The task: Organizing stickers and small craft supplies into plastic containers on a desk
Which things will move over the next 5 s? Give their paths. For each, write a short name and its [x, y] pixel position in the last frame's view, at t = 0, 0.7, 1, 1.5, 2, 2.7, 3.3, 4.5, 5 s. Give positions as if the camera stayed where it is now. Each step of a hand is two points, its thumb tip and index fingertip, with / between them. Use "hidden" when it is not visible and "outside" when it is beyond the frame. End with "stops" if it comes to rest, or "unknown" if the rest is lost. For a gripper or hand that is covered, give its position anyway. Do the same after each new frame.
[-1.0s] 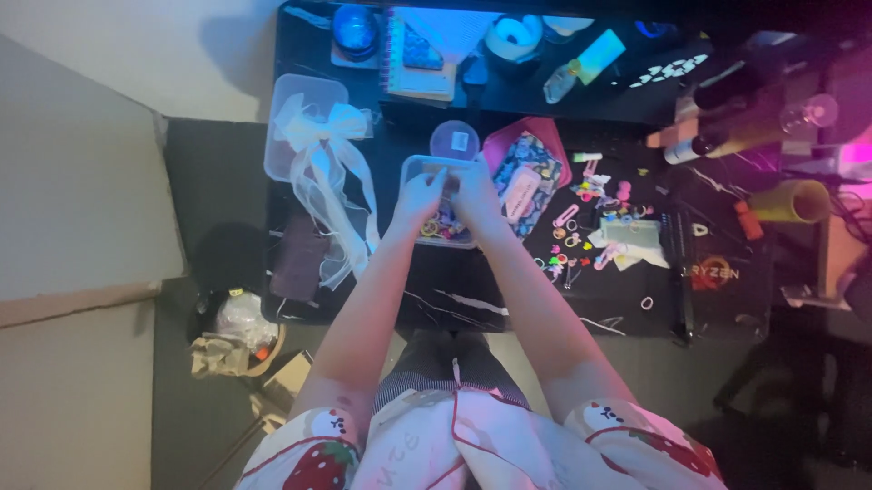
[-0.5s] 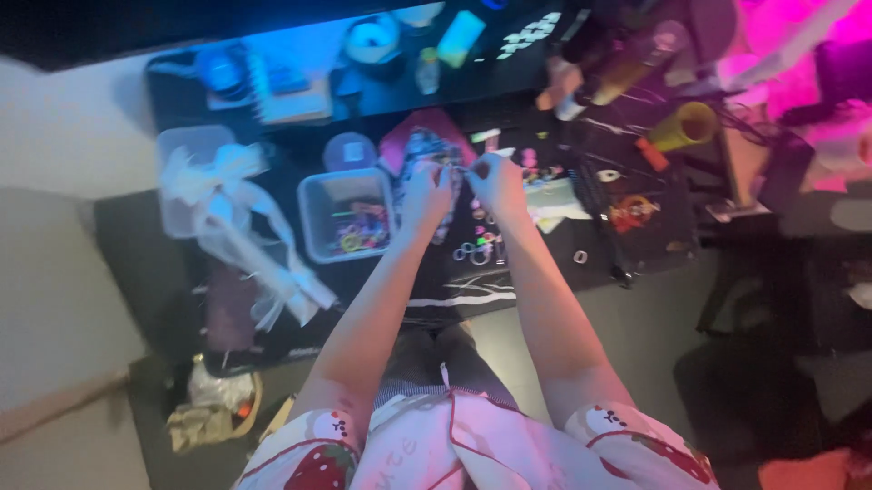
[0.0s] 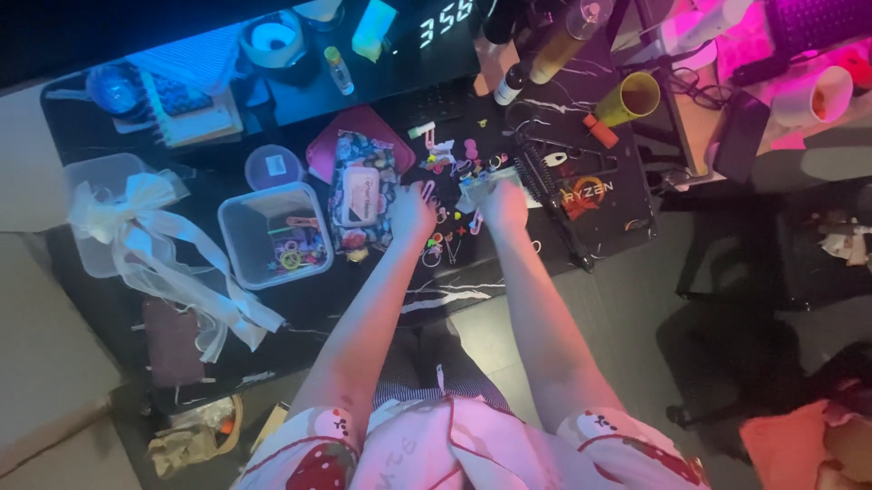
pink snap hair clip: [428, 191] [428, 191] [428, 191] [428, 191] [428, 191] [428, 191] [428, 191] [408, 215] [395, 214]
bunch of small hair ties and clips: hidden [436, 212] [424, 216] [417, 209] [391, 211] [383, 226] [390, 229] [393, 220] [403, 224]
left hand: [432, 200]/[421, 185] [433, 183]/[444, 190] [422, 191]/[437, 193] [403, 189]/[419, 190] [383, 194]/[386, 193] [376, 206]/[380, 204] [382, 208]/[392, 205] [377, 200]/[384, 198] [382, 192]/[398, 198]
right hand: [484, 195]/[488, 189] [447, 187]/[448, 195] [464, 217]/[471, 224] [443, 224]/[443, 217] [422, 211]/[422, 206] [408, 216]/[412, 209] [422, 215]/[429, 209] [410, 221]/[418, 210] [399, 212]/[404, 207]

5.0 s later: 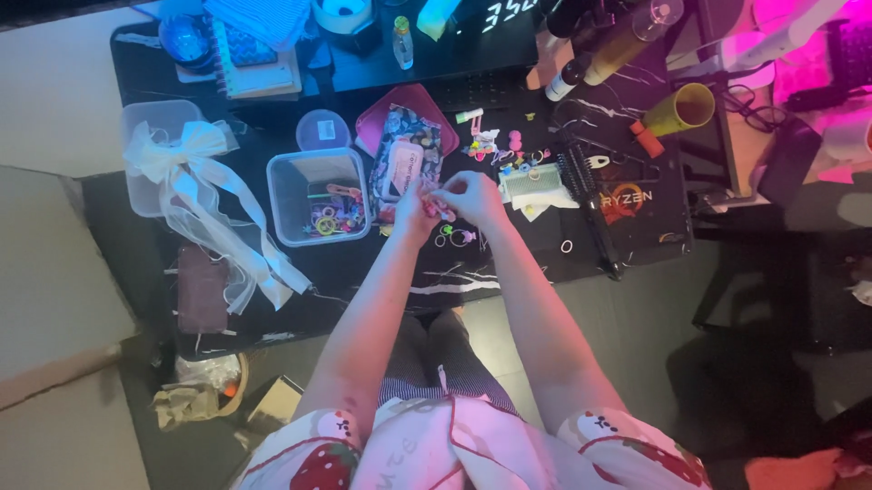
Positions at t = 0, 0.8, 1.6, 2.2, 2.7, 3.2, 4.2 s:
pink snap hair clip: [435, 195] [429, 193] [334, 209] stops
bunch of small hair ties and clips: [437, 208] [437, 212] [325, 217] stops
hair tie with green charm: [447, 230] [447, 230] [447, 230] [447, 230] [445, 227] [371, 190] [320, 187]
left hand: [422, 175]/[435, 182] [426, 185]/[429, 189] [282, 191]/[290, 181] [371, 182]/[372, 179] [427, 208]/[420, 210] [345, 180]/[354, 180] [457, 245]/[449, 231]
right hand: [442, 191]/[446, 188] [438, 195]/[439, 187] [338, 192]/[343, 188] [442, 240]/[448, 222] [440, 233]/[444, 227] [365, 203]/[364, 190] [461, 232]/[468, 227]

